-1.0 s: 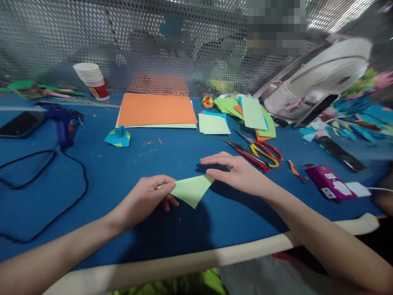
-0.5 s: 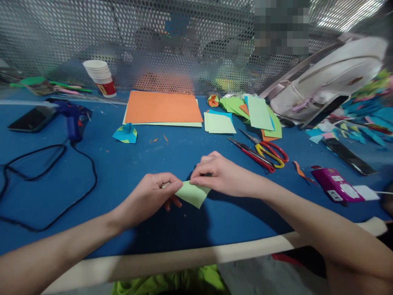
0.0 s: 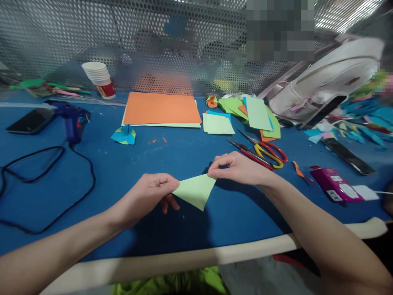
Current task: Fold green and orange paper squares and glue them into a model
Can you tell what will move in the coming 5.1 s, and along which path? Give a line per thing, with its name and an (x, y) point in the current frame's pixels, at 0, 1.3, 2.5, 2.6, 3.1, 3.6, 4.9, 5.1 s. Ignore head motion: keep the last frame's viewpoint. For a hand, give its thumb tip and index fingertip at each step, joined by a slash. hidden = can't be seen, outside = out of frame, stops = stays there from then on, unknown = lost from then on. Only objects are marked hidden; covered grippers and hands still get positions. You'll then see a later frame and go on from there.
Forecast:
light green folded paper square: (197, 189) (191, 185) (203, 152) (202, 154) (199, 166) (206, 153) (214, 140) (213, 140)
left hand: (182, 182)/(179, 196) (179, 172)/(175, 187) (208, 145)/(203, 150) (206, 145)/(202, 148) (192, 134)/(190, 138) (207, 154)/(203, 159) (216, 165)/(206, 167) (215, 165)/(207, 167)
right hand: (210, 173)/(211, 178) (204, 169)/(206, 176) (210, 148)/(215, 156) (210, 150)/(215, 157) (203, 160)/(211, 166) (203, 155)/(204, 159) (228, 138)/(229, 147) (237, 133)/(229, 140)

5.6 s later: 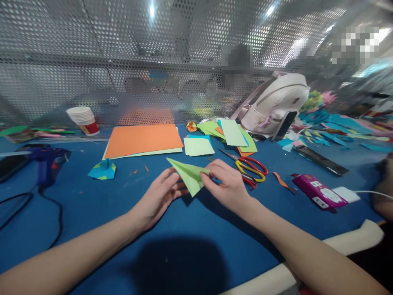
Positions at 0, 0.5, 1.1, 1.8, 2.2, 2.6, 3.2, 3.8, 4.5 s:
light green folded paper square: (191, 176) (190, 182) (190, 180) (191, 185) (194, 189) (196, 192) (193, 193) (188, 184) (192, 179)
left hand: (182, 174)/(184, 168) (182, 187)/(188, 180) (181, 183)/(182, 180) (172, 179)/(179, 178) (182, 181)/(181, 178) (186, 182)/(186, 177) (188, 186)/(193, 190) (179, 176)/(182, 184) (178, 171)/(173, 186)
right hand: (204, 173)/(207, 184) (195, 175)/(197, 177) (197, 177)/(196, 174) (205, 176)/(201, 175) (207, 167)/(199, 168) (199, 178)/(198, 182) (196, 183)/(195, 186) (204, 174)/(204, 179) (200, 167)/(203, 174)

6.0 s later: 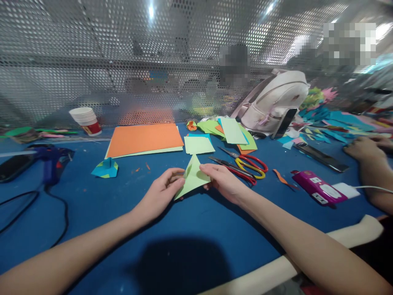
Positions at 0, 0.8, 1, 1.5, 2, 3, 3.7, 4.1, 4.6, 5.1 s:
light green folded paper square: (193, 178) (186, 178) (187, 179) (189, 183) (189, 193) (184, 182) (184, 184) stops
left hand: (185, 179)/(187, 174) (178, 177)/(184, 167) (178, 177)/(185, 169) (178, 175)/(181, 172) (185, 174)/(187, 172) (176, 170)/(182, 166) (175, 169)/(180, 165) (176, 168)/(182, 166) (185, 183)/(185, 172) (186, 185)/(185, 172)
right hand: (198, 167)/(201, 176) (195, 177)/(195, 177) (196, 178)/(195, 178) (197, 176)/(195, 174) (198, 182)/(187, 177) (193, 172)/(189, 173) (193, 173)/(189, 174) (191, 178)/(189, 173) (192, 180)/(191, 174) (191, 181)/(190, 177)

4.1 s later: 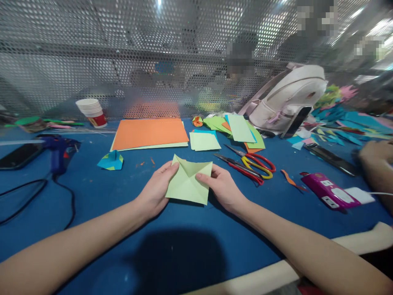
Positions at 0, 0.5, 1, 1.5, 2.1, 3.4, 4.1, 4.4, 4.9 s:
left hand: (182, 163)/(188, 162) (191, 179)/(191, 168) (192, 181)/(191, 168) (191, 182)/(192, 169) (191, 181)/(192, 168) (186, 170)/(191, 170) (192, 179)/(192, 170) (192, 179)/(191, 173) (187, 174)/(187, 171)
right hand: (197, 175)/(194, 169) (198, 176)/(197, 170) (197, 177)/(196, 173) (196, 179)/(194, 173) (195, 179)/(192, 174) (196, 175)/(192, 172) (197, 174)/(193, 171) (194, 184)/(190, 174) (200, 174)/(201, 170)

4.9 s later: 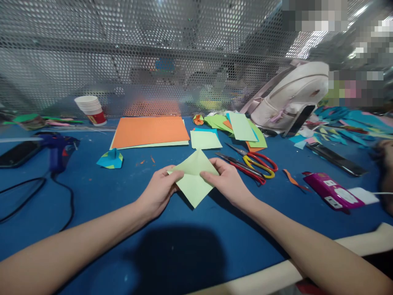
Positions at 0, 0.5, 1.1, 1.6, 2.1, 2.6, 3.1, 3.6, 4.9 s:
light green folded paper square: (195, 177) (197, 173) (192, 170) (188, 174) (187, 177) (186, 181) stops
left hand: (188, 173)/(188, 171) (187, 176)/(183, 171) (185, 167)/(185, 163) (187, 170)/(189, 162) (192, 177)/(189, 167) (191, 178)/(190, 170) (172, 160)/(184, 166) (188, 172)/(186, 167) (189, 171)/(187, 172)
right hand: (201, 174)/(202, 169) (208, 166)/(209, 160) (203, 169)/(203, 165) (202, 177)/(200, 177) (199, 180)/(201, 184) (199, 182)/(195, 184) (200, 184)/(189, 180) (199, 173)/(196, 179) (194, 178)/(198, 186)

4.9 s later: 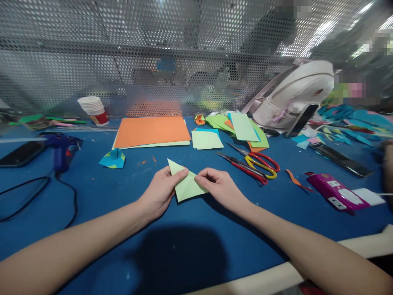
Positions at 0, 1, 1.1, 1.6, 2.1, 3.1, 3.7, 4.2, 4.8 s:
light green folded paper square: (186, 183) (184, 182) (184, 182) (181, 175) (188, 171) (187, 176) (189, 180) stops
left hand: (191, 170)/(188, 171) (174, 160)/(184, 163) (172, 159)/(182, 161) (166, 157)/(175, 159) (189, 169)/(187, 160) (176, 156)/(180, 163) (177, 158)/(184, 162) (180, 160)/(187, 160) (186, 163)/(191, 162)
right hand: (196, 177)/(199, 186) (197, 177)/(201, 189) (198, 177)/(203, 189) (212, 165)/(211, 168) (205, 169)/(198, 171) (201, 168)/(197, 174) (199, 171)/(197, 176) stops

